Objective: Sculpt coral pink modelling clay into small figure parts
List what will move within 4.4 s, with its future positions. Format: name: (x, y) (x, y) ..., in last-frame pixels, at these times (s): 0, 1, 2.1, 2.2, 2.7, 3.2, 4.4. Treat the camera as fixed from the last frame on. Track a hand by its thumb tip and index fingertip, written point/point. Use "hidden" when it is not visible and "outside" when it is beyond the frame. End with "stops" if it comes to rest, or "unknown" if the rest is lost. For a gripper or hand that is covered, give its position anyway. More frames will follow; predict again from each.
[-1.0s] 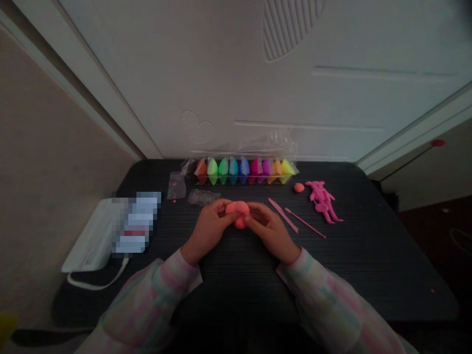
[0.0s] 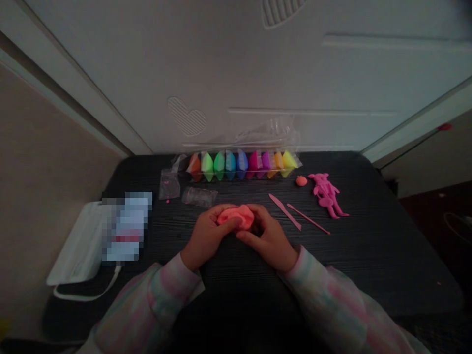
large coral pink clay lump: (237, 217) (255, 207) (245, 221) (248, 222) (249, 228) (247, 227) (257, 237)
left hand: (240, 219)/(240, 210) (231, 220)/(236, 198) (243, 221)/(235, 216) (247, 224)/(237, 220) (259, 243)/(255, 212) (244, 237)/(241, 231) (259, 254)/(251, 258)
right hand: (236, 231)/(240, 211) (268, 200)/(262, 199) (239, 229)/(235, 210) (245, 220)/(237, 217) (250, 208)/(249, 223) (241, 221)/(242, 224) (254, 209)/(255, 218)

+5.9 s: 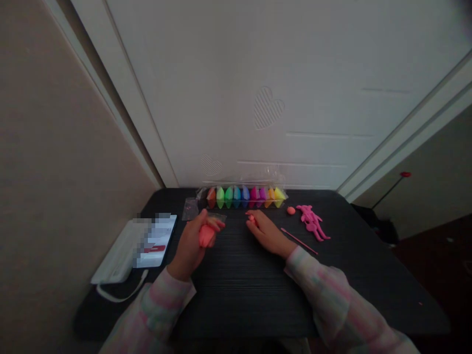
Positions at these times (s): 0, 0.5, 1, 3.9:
large coral pink clay lump: (207, 235) (223, 240) hidden (255, 199)
small coral pink clay scrap: (251, 218) (246, 226) (251, 218) hidden
left hand: (207, 211)/(219, 229) (226, 211)/(232, 226) (243, 234)/(246, 222) (245, 181)/(256, 178)
right hand: (247, 223)/(243, 216) (248, 232)/(244, 219) (226, 264)/(221, 231) (259, 181)/(270, 158)

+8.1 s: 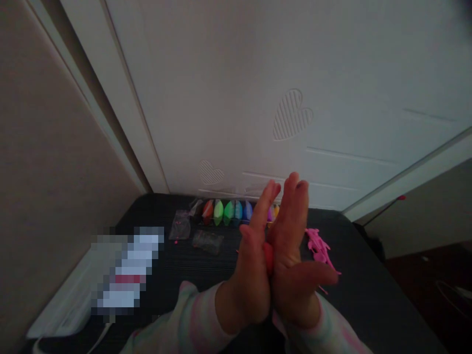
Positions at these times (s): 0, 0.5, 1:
large coral pink clay lump: (268, 258) (269, 247) hidden
left hand: (235, 219)/(280, 189) (234, 196)/(295, 204) (288, 257)/(307, 205)
right hand: (270, 253)/(301, 188) (329, 215)/(320, 188) (327, 214)/(303, 186)

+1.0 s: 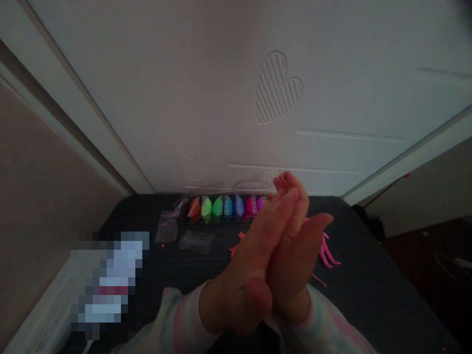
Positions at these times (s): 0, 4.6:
right hand: (318, 213)/(289, 179) (269, 189)/(237, 180)

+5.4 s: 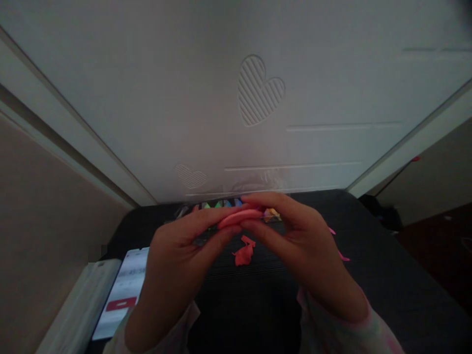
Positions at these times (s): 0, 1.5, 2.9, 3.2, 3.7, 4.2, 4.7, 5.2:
large coral pink clay lump: (240, 217) (231, 211) (233, 202) (233, 202) (234, 207) (237, 208) (237, 208) (237, 213)
left hand: (234, 230)/(243, 211) (227, 219)/(231, 197) (228, 207)/(229, 192) (228, 208)/(228, 191) (232, 209)/(235, 197) (231, 207)/(229, 193) (231, 206)/(230, 196) (232, 207)/(235, 200)
right hand: (244, 223)/(237, 208) (241, 220)/(234, 209) (240, 208)/(234, 200) (238, 208)/(236, 201) (243, 206)/(234, 201) stops

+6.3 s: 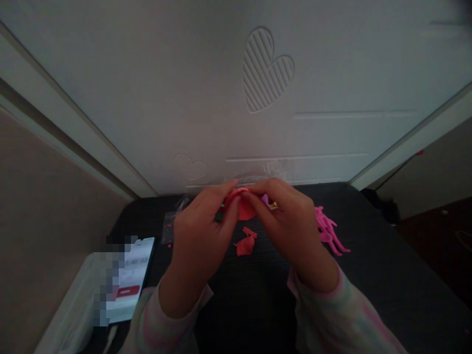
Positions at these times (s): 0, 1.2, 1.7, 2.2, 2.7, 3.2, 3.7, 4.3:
left hand: (237, 200)/(239, 187) (236, 201)/(240, 193) (234, 200)/(237, 191) (234, 200)/(238, 187) (238, 200)/(239, 192) (237, 201)/(239, 190) (239, 201)/(240, 200) (239, 201)/(238, 206)
right hand: (247, 196)/(243, 197) (247, 198)/(239, 188) (248, 196)/(245, 188) (249, 195)/(239, 188) (249, 194)/(240, 191) (249, 196)/(237, 193) (249, 196)/(242, 193) (250, 194)/(246, 180)

